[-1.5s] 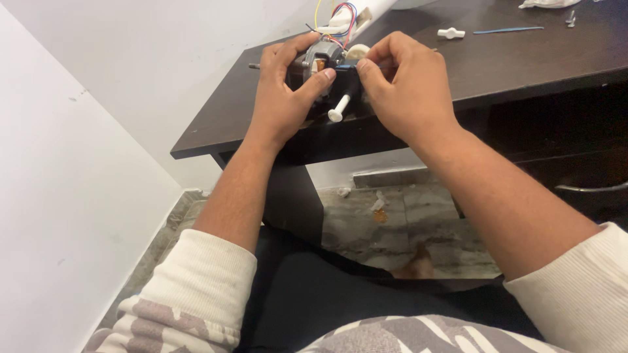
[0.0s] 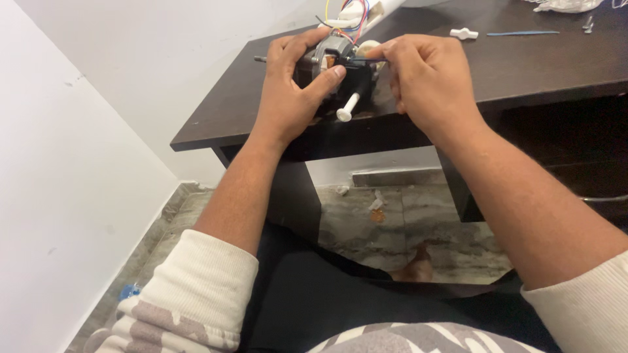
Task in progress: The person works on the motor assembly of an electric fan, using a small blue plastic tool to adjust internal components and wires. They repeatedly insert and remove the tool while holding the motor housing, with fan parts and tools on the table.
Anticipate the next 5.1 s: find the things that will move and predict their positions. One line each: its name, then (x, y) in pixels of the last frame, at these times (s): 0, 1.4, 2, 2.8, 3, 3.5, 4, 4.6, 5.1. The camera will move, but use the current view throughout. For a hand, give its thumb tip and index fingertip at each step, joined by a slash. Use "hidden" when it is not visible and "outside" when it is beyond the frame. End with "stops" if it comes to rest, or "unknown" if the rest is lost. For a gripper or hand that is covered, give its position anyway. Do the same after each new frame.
left hand: (339, 74)/(326, 32) (338, 75)/(323, 32) (337, 73)/(324, 37) (336, 73)/(322, 41) (332, 73)/(319, 39) (334, 71)/(321, 35) (326, 45)/(318, 38) (379, 23)/(344, 21) (368, 37)/(345, 21)
right hand: (391, 46)/(370, 61) (374, 61)/(380, 57) (384, 45)/(373, 54) (371, 57)/(367, 57) (372, 32)/(371, 53) (377, 59)/(374, 54) (382, 49)/(380, 53) (388, 59)/(377, 51) (382, 56)/(379, 61)

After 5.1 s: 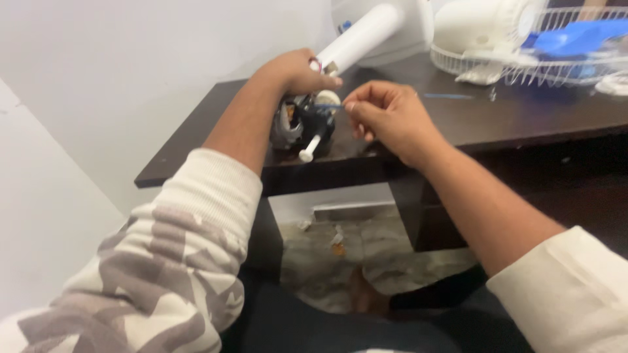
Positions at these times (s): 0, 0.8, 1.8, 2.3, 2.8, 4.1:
left hand: (337, 89)/(318, 74) (321, 85)/(299, 64) (325, 84)/(301, 55) (328, 85)/(302, 57) (319, 81)/(288, 58) (322, 80)/(293, 57)

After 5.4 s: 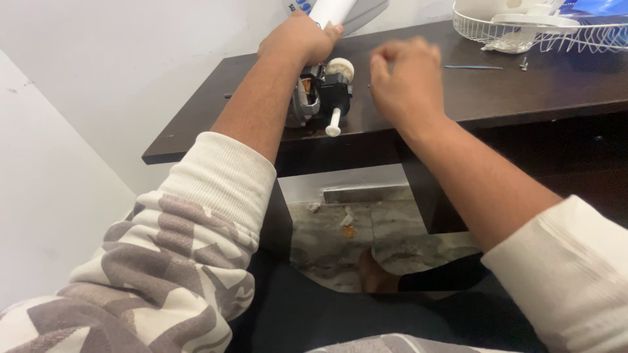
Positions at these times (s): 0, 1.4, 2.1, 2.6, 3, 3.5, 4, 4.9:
left hand: (337, 28)/(304, 24) (333, 41)/(297, 18) (337, 32)/(306, 31) (330, 46)/(308, 30) (335, 32)/(301, 27) (333, 33)/(313, 46) (330, 39)/(295, 22) (330, 31)/(297, 24)
right hand: (375, 55)/(376, 57) (328, 89)/(341, 85) (323, 80)/(340, 81) (323, 93)/(329, 78) (323, 85)/(330, 79) (326, 75)/(333, 73) (325, 82)/(335, 78) (327, 89)/(329, 83)

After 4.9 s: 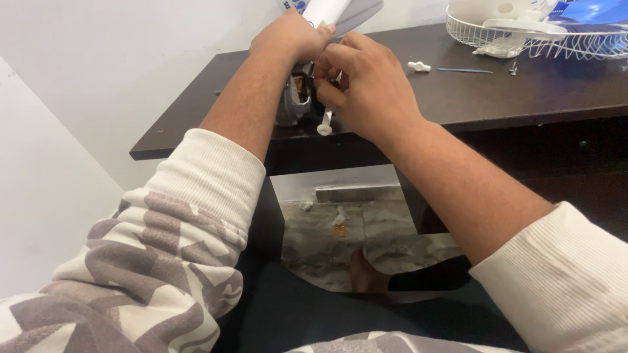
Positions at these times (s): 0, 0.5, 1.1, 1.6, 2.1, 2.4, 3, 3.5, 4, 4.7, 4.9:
fan motor assembly with white stand: (308, 83) (308, 83) (307, 80) (303, 82) (301, 83) (291, 75) (292, 80) (296, 85) (300, 84) (305, 84) (306, 85)
small blue plastic tool: hidden (373, 94) (386, 106) (364, 87) (338, 65) (323, 62) (309, 74) (321, 76) (327, 80) (332, 81) (333, 81)
left hand: (327, 28)/(293, 20) (327, 30)/(302, 34) (330, 30)/(310, 40) (326, 30)/(306, 37) (316, 41)/(305, 44) (297, 26)/(294, 41) (284, 32)/(282, 41) (299, 32)/(294, 36) (311, 22)/(298, 44) (322, 24)/(307, 45) (322, 23)/(306, 42)
right hand: (323, 86)/(326, 80) (416, 42)/(412, 34) (395, 144)/(396, 111) (444, 106)/(441, 93) (361, 59)/(362, 67) (339, 67)/(336, 76) (321, 75)/(333, 86) (333, 76)/(343, 82) (342, 77)/(342, 86) (341, 64)/(350, 86) (349, 68)/(356, 84)

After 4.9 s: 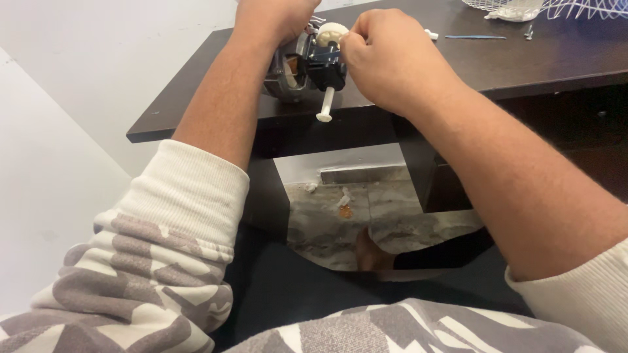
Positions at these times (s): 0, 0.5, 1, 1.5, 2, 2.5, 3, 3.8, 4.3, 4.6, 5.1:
small blue plastic tool: (334, 55) (334, 51) (337, 50) (339, 44) (341, 49) (346, 54) (347, 52) (344, 51) (348, 52) (346, 53) (343, 49)
left hand: outside/(303, 13) outside/(305, 4) (323, 4)/(306, 12) (320, 9)/(300, 9) (315, 17)/outside (320, 21)/(303, 6) (320, 20)/outside (318, 22)/outside (317, 24)/(299, 4) stops
right hand: (351, 39)/(359, 57) (344, 32)/(354, 51) (352, 39)/(348, 44) (352, 40)/(353, 50) (354, 46)/(354, 54) (361, 44)/(356, 56) (361, 42)/(358, 55) (354, 52)/(344, 51) (362, 38)/(362, 51) (357, 36)/(357, 51) (354, 40)/(347, 48)

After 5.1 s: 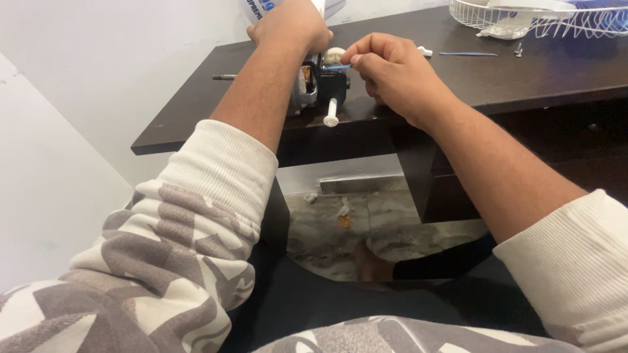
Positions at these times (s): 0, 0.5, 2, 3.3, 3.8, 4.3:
left hand: (322, 38)/(305, 25) (330, 33)/(312, 34) stops

